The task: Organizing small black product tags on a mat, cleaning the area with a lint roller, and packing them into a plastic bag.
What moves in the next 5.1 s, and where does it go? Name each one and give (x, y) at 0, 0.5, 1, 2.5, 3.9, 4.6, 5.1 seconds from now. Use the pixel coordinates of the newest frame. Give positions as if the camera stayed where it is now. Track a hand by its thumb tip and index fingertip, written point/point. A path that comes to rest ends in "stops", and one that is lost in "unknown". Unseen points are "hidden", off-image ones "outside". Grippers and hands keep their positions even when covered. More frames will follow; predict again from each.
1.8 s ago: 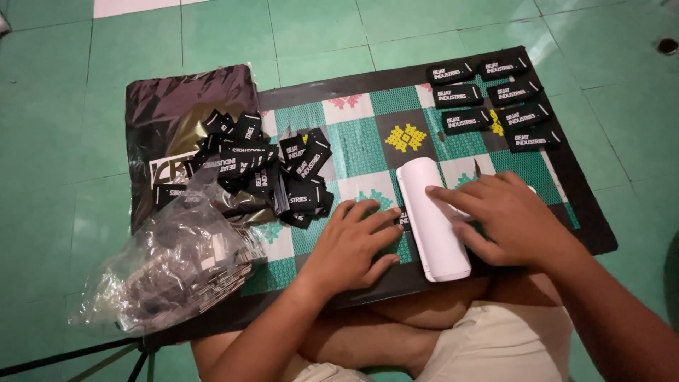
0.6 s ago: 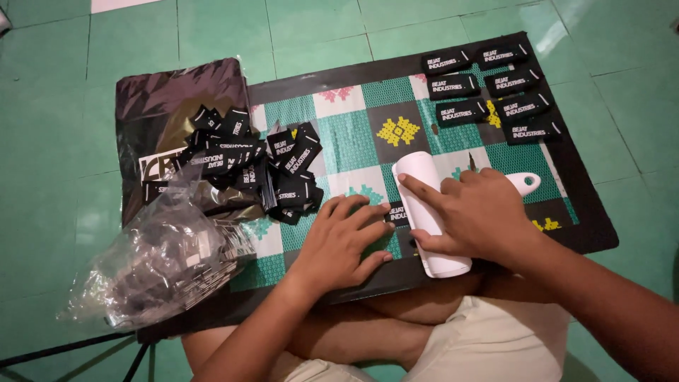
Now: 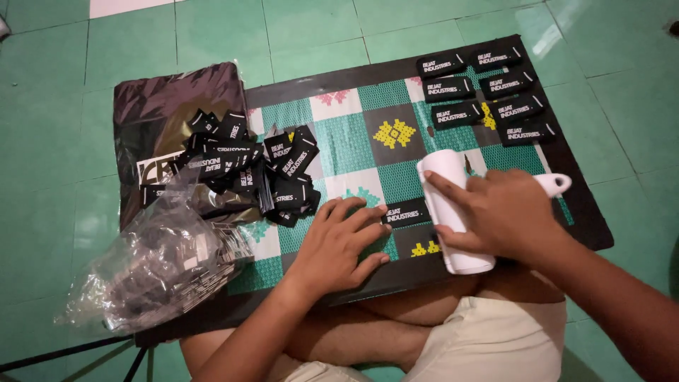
white lint roller: (460, 211) (461, 213) (429, 222) (471, 210) (483, 213) (441, 221) (456, 220)
right hand: (439, 228)/(425, 175) (442, 230)/(434, 166) (409, 237)/(396, 181) (452, 224)/(445, 162) (465, 227)/(455, 166) (418, 235)/(405, 182) (435, 236)/(422, 182)

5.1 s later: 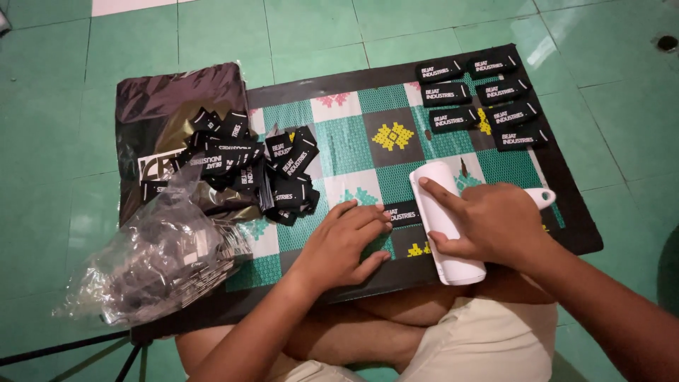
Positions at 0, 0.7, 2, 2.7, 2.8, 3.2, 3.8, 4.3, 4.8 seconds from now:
white lint roller: (453, 222) (428, 225) (435, 224) (464, 218) (475, 218) (443, 220) (430, 219) (441, 218) (445, 218)
right hand: (432, 237)/(420, 184) (409, 239)/(396, 186) (416, 236)/(405, 181) (447, 231)/(437, 179) (457, 229)/(448, 178) (426, 234)/(415, 177) (410, 231)/(399, 180) (420, 231)/(409, 181) (425, 231)/(414, 179)

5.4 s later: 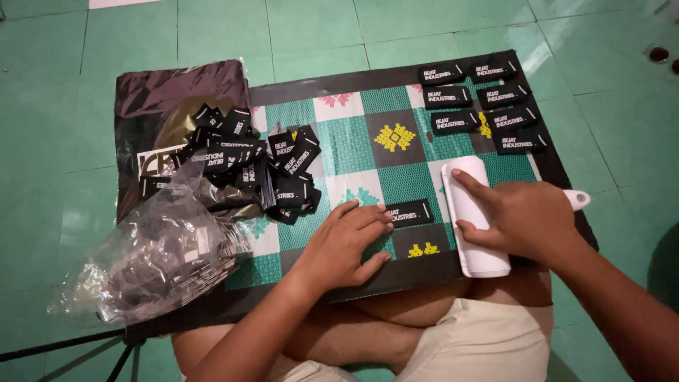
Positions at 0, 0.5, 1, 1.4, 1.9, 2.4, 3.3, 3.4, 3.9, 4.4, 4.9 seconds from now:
white lint roller: (481, 216) (429, 225) (440, 224) (447, 224) (451, 224) (479, 219) (443, 228) (447, 228) (476, 224) (430, 229) (447, 229)
right hand: (461, 227)/(454, 171) (410, 236)/(396, 185) (420, 235)/(406, 186) (426, 236)/(414, 186) (432, 237)/(420, 186) (462, 231)/(453, 173) (423, 240)/(411, 190) (425, 240)/(413, 188) (459, 235)/(451, 179) (412, 240)/(399, 190) (427, 240)/(413, 190)

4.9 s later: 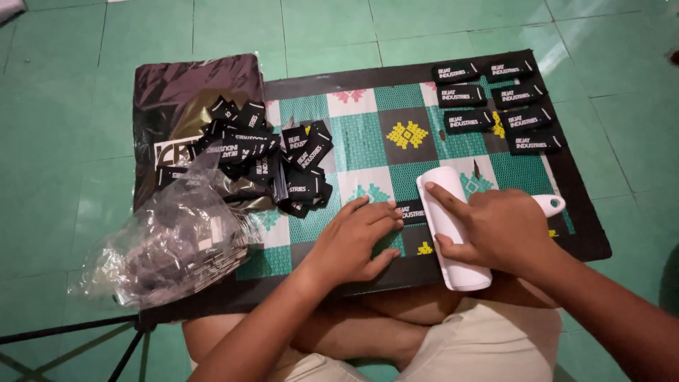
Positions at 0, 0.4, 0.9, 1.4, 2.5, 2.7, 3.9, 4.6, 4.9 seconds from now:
white lint roller: (458, 227) (465, 227) (499, 221) (490, 210) (360, 203) (370, 221) (367, 235) stops
left hand: (399, 253)/(400, 229) (397, 253)/(399, 228) (396, 253)/(402, 224) (397, 254)/(403, 223) (316, 173)/(313, 159) (354, 179)/(350, 164) (409, 293)/(395, 248) (406, 228)/(405, 198) (404, 226)/(404, 198)
right hand: (438, 238)/(425, 187) (446, 238)/(437, 187) (479, 233)/(473, 172) (482, 212)/(490, 154) (424, 243)/(428, 218) (443, 230)/(448, 203) (439, 220)/(437, 185) stops

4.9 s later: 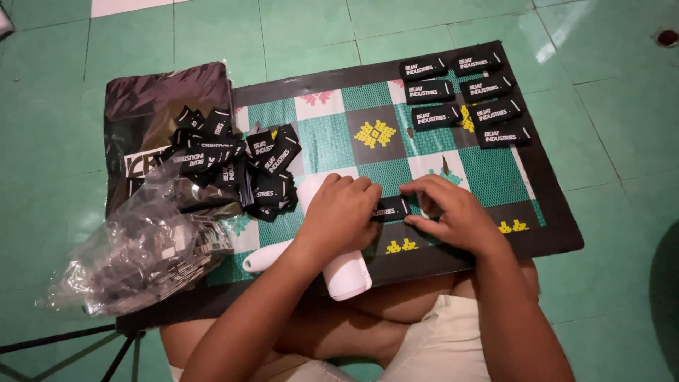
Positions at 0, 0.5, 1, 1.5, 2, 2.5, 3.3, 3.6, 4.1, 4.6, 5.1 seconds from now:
left hand: (373, 226)/(372, 199) (376, 225)/(374, 196) (374, 225)/(372, 198) (373, 225)/(371, 200) (375, 225)/(372, 201) (375, 225)/(372, 203) (383, 217)/(390, 214) (380, 217)/(380, 219) stops
right hand: (407, 220)/(402, 189) (410, 218)/(407, 190) (411, 215)/(409, 198) (410, 215)/(413, 207) (410, 215)/(412, 209) (409, 216)/(411, 210) (411, 216)/(412, 209) (412, 216)/(412, 210) (404, 216)/(408, 214) stops

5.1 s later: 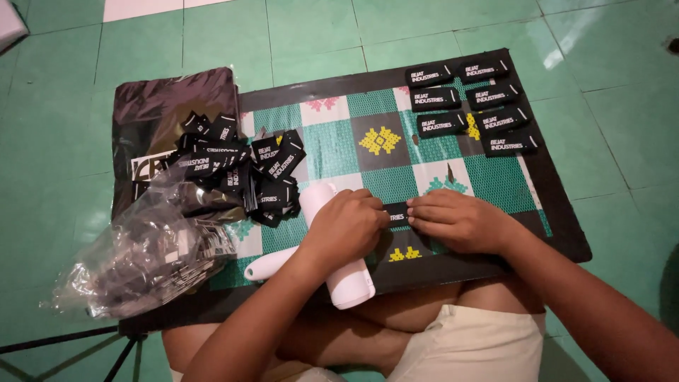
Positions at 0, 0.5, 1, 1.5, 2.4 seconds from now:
left hand: (377, 224)/(379, 230) (377, 225)/(380, 229) (376, 224)/(381, 227) (377, 228)/(378, 231) (382, 228)/(382, 210)

